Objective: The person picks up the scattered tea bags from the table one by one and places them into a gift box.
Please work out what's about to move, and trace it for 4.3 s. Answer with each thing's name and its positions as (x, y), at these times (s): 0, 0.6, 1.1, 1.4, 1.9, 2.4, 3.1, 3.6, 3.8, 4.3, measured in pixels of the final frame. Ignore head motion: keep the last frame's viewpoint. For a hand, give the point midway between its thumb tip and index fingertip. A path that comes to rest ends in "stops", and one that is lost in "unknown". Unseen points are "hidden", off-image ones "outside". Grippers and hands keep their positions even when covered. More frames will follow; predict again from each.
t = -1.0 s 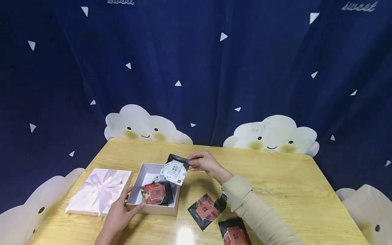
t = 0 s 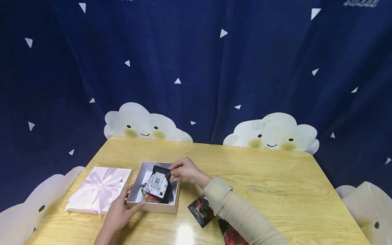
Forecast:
red and black tea bag: (232, 235) (232, 235) (232, 235) (232, 235) (232, 235) (232, 235) (237, 234) (237, 234) (238, 233) (237, 227)
right hand: (172, 171) (178, 171) (193, 176) (202, 181) (219, 193) (230, 205) (236, 222) (237, 226) (238, 224) (240, 215)

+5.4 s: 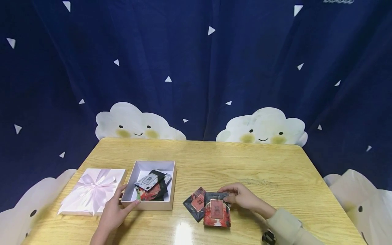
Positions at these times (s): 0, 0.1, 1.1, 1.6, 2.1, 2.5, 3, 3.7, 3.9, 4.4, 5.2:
red and black tea bag: (217, 209) (215, 206) (188, 181) (171, 175) (156, 181) (149, 187) (143, 185) stops
right hand: (222, 195) (220, 193) (196, 170) (181, 164) (166, 169) (163, 174) (171, 172) (186, 181) (190, 183) (201, 192) (204, 196)

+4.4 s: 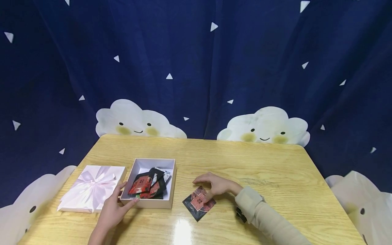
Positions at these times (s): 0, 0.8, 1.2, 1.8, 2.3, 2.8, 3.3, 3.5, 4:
dark red and black tea bag: (199, 203) (200, 201) (202, 200) (206, 199) (205, 192) (199, 181) (186, 172) (178, 169) (161, 169)
right hand: (200, 191) (204, 195) (207, 191) (211, 186) (210, 180) (206, 169) (194, 160) (188, 158) (172, 159)

